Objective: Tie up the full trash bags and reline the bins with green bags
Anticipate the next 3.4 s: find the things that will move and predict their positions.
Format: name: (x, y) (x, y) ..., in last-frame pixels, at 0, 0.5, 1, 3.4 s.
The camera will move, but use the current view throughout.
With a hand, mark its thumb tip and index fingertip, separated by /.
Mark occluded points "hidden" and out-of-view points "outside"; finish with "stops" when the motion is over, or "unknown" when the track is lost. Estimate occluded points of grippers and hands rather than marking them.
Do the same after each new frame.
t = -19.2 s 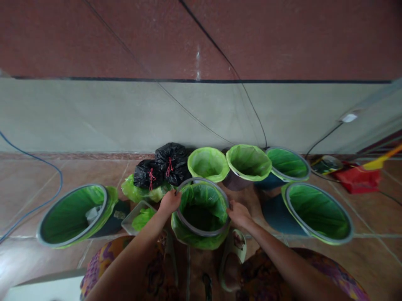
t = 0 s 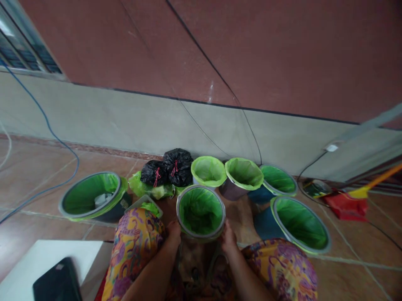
right hand: (223, 221)/(219, 224) (201, 232)/(202, 236) (222, 223)/(220, 227) (211, 224)/(212, 226)

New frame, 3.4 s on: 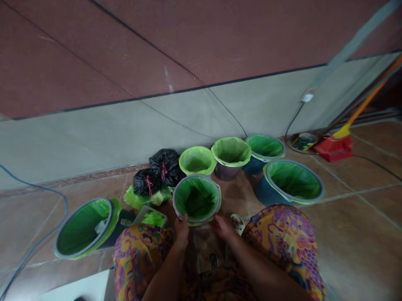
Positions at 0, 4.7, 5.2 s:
small bin with green liner: (197, 201) (229, 196) (229, 196)
gray plastic bin rim ring: (197, 198) (239, 188) (239, 188)
left hand: (187, 214)/(187, 216) (112, 214)/(114, 210) (60, 257)/(49, 263)
right hand: (212, 213)/(214, 214) (191, 204)/(194, 205) (122, 218)/(126, 213)

